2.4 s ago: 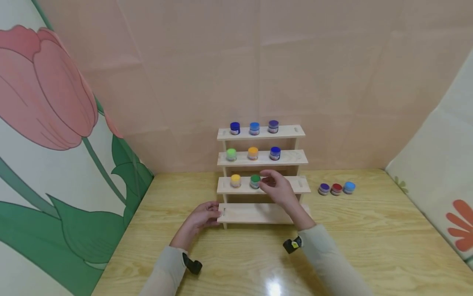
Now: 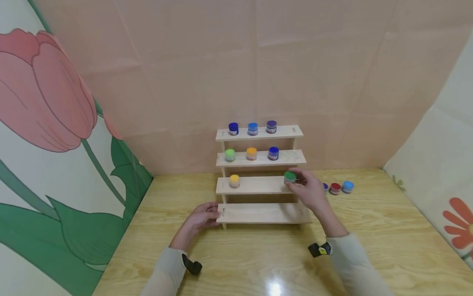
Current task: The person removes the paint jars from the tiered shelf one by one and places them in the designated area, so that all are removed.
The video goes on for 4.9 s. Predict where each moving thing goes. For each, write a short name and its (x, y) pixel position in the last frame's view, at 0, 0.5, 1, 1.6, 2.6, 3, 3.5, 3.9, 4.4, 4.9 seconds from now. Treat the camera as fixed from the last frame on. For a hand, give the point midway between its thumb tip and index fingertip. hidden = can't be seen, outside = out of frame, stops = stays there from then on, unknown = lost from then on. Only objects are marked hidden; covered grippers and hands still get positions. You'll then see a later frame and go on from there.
dark green paint jar: (290, 178) (304, 179) (318, 181) (327, 188) (327, 196) (326, 199) stops
right hand: (297, 177) (312, 177) (326, 179) (335, 185) (335, 196) (334, 197) (334, 199) (335, 194) (331, 179) (312, 176)

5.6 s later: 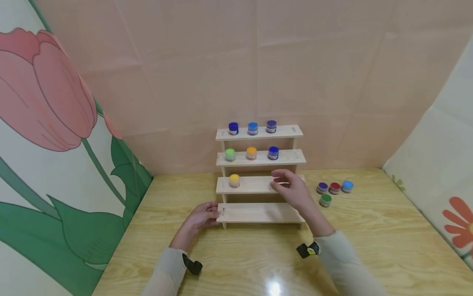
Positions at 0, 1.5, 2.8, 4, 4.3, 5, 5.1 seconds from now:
yellow paint jar: (234, 181) (234, 181) (241, 177) (281, 176) (291, 175) (316, 180) (319, 181)
right hand: (281, 178) (245, 177) (247, 176) (287, 174) (298, 174) (322, 178) (325, 179)

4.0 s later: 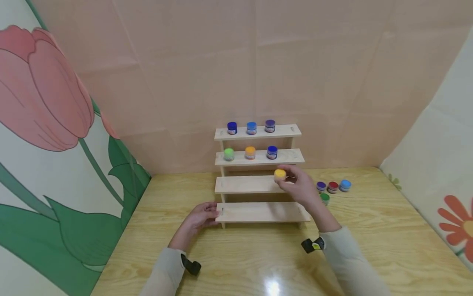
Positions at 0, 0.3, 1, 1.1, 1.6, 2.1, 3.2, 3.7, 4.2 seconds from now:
yellow paint jar: (280, 175) (290, 174) (315, 179) (318, 180) (330, 184) (337, 190) (340, 199) stops
right hand: (286, 174) (296, 174) (321, 178) (323, 178) (336, 183) (345, 187) (346, 195) (345, 196) (345, 189)

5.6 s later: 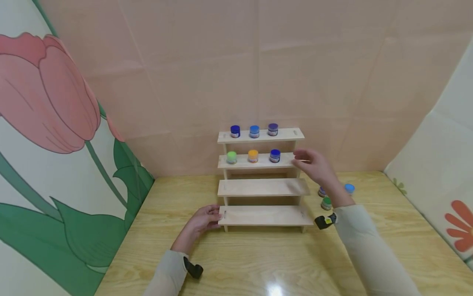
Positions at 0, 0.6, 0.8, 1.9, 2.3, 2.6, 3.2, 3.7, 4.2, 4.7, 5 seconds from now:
dark blue paint jar: (275, 155) (275, 155) (275, 155) (275, 155) (280, 153) (288, 154) (305, 157) (322, 163) (337, 170) (349, 177) (355, 181)
right hand: (302, 156) (289, 153) (287, 153) (281, 153) (287, 151) (295, 152) (311, 155) (328, 162) (344, 167) (355, 174) (360, 179)

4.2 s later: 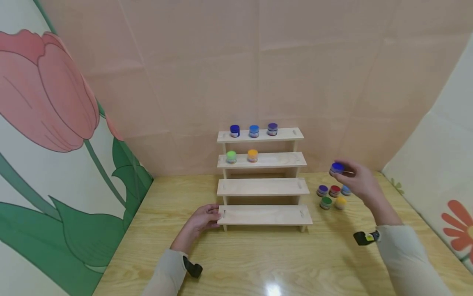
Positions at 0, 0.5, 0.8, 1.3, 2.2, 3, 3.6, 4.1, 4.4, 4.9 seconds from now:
dark blue paint jar: (336, 169) (348, 176) (353, 180) (359, 187) (358, 198) (356, 202) stops
right hand: (343, 167) (354, 174) (359, 178) (364, 185) (365, 196) (364, 199) (357, 174) (329, 160) (312, 157) (291, 156)

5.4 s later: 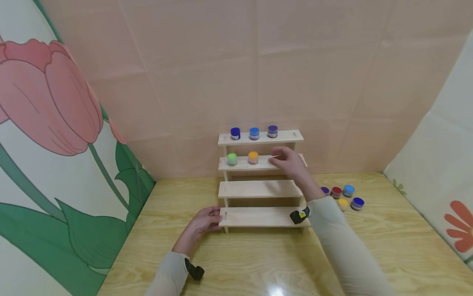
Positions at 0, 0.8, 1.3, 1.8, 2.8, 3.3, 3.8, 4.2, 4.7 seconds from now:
orange paint jar: (253, 158) (253, 158) (253, 158) (253, 157) (280, 156) (304, 163) (321, 175) (329, 185) (334, 200)
right hand: (279, 155) (266, 153) (261, 153) (260, 155) (286, 154) (309, 160) (325, 172) (333, 182) (338, 196)

